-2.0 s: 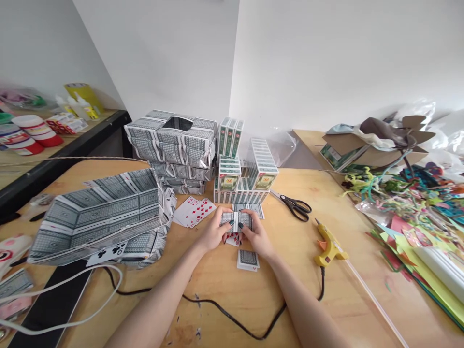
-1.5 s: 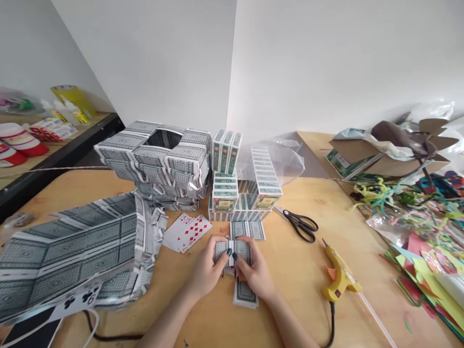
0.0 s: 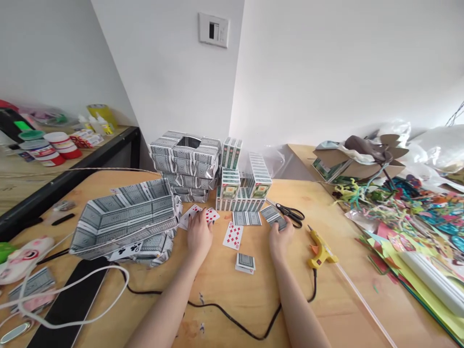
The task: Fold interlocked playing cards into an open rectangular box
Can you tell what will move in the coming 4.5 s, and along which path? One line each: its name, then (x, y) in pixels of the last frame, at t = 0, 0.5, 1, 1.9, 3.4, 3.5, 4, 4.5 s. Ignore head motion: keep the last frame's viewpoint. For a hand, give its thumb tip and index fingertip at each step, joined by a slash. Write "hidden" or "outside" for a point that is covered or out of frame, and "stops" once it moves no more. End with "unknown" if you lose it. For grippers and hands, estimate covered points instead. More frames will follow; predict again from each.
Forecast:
red-suit playing card: (210, 217) (214, 220) (223, 224) (244, 224) (249, 220) (249, 222) (238, 221) (232, 222)
red diamonds playing card: (233, 236) (233, 236) (233, 236) (228, 234) (225, 232) (225, 233) (215, 222) (224, 226)
left hand: (210, 223)/(207, 210) (217, 225)/(211, 213) (223, 231)/(220, 218) (236, 248)/(232, 222) (229, 237)/(224, 219) (228, 238)/(225, 221) (215, 219)/(213, 214) (222, 221)/(224, 217)
right hand: (278, 224)/(285, 217) (265, 227)/(266, 219) (252, 229)/(251, 224) (252, 225)/(251, 229) (256, 225)/(259, 223) (255, 226)/(259, 223) (243, 221)/(245, 218) (233, 224)/(235, 224)

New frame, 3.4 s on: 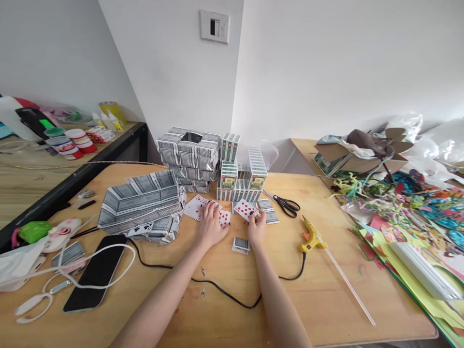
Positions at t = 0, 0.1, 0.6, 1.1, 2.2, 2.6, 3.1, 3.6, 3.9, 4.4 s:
red-suit playing card: (246, 210) (246, 211) (235, 210) (230, 211) (230, 206) (227, 206) (228, 207) (229, 211) (229, 208) (227, 208)
red diamonds playing card: (223, 218) (223, 220) (215, 211) (222, 215) (221, 212) (218, 210) stops
left hand: (227, 224)/(223, 208) (226, 224)/(224, 210) (215, 208)/(213, 204) (221, 209)/(223, 207) (232, 219)/(224, 196) (229, 216)/(221, 195) (226, 211)/(225, 200) (230, 215)/(229, 203) (230, 213)/(230, 205) (228, 210)/(230, 204)
right hand: (252, 214)/(255, 212) (251, 214)/(255, 212) (240, 210)/(242, 207) (231, 212)/(233, 213) (233, 211)/(232, 207) (234, 211)/(232, 201) (234, 212)/(233, 205) (236, 207)/(237, 209) (235, 208)/(235, 206) (232, 211)/(233, 208)

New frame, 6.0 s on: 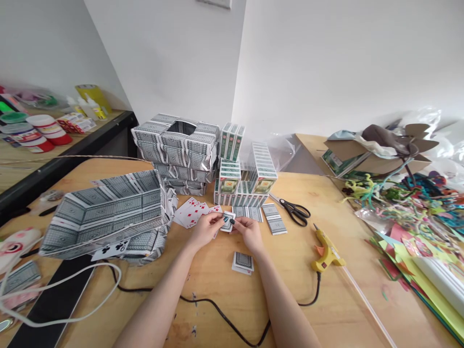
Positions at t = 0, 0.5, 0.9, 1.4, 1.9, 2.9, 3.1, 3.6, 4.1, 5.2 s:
left hand: (227, 221)/(229, 217) (226, 221)/(227, 216) (227, 221)/(227, 218) (225, 222)/(227, 221) (227, 223)/(227, 223) (226, 223)/(223, 227) (225, 223)/(223, 228) (226, 220)/(225, 225) (226, 220)/(223, 227) (226, 219)/(220, 230)

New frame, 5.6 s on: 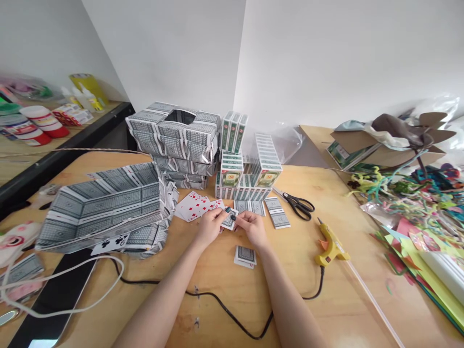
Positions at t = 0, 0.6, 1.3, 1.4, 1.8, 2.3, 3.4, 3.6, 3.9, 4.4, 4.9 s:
left hand: (228, 212)/(223, 223) (228, 214)/(222, 225) (229, 215)/(222, 226) (229, 215)/(222, 226) (229, 214)/(224, 227) (229, 215)/(225, 227) (230, 213)/(232, 211) (230, 213)/(230, 213) (229, 215)/(228, 215) stops
right hand: (234, 218)/(236, 223) (238, 216)/(239, 222) (238, 215)/(239, 220) (239, 215)/(240, 220) (239, 214)/(239, 220) (239, 214)/(240, 220) (239, 214)/(240, 210) (237, 215)/(236, 214) stops

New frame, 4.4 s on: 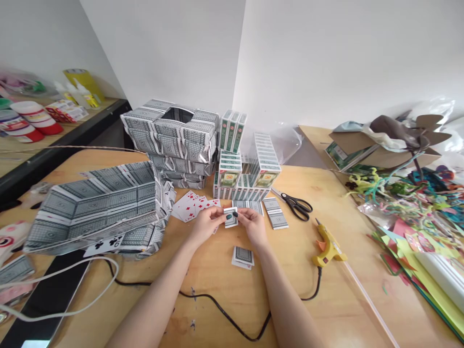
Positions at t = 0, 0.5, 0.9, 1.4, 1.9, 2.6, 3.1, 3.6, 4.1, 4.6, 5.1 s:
left hand: (228, 216)/(228, 216) (228, 219)/(228, 218) (229, 219)/(229, 220) (230, 217)/(223, 222) (226, 212)/(220, 221) (225, 212)/(220, 221) (222, 211)/(221, 218) (227, 214)/(223, 223) (229, 212)/(225, 221) (224, 212)/(221, 223) (227, 214)/(223, 225)

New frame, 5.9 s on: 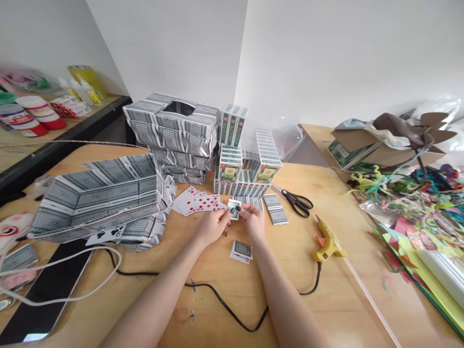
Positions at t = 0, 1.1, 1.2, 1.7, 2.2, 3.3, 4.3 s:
red-suit playing card: (234, 210) (233, 211) (232, 212) (231, 213) (230, 213) (228, 214) (250, 209)
left hand: (231, 213)/(227, 226) (227, 213)/(227, 220) (226, 211)/(229, 212) (225, 208)/(229, 203) (224, 209)/(229, 205) (221, 207)/(224, 207) (219, 213)/(217, 197)
right hand: (238, 208)/(240, 208) (237, 210)/(240, 211) (236, 211)/(239, 211) (236, 211)/(238, 212) (235, 211)/(238, 212) (232, 214)/(234, 214) (247, 206)/(252, 200)

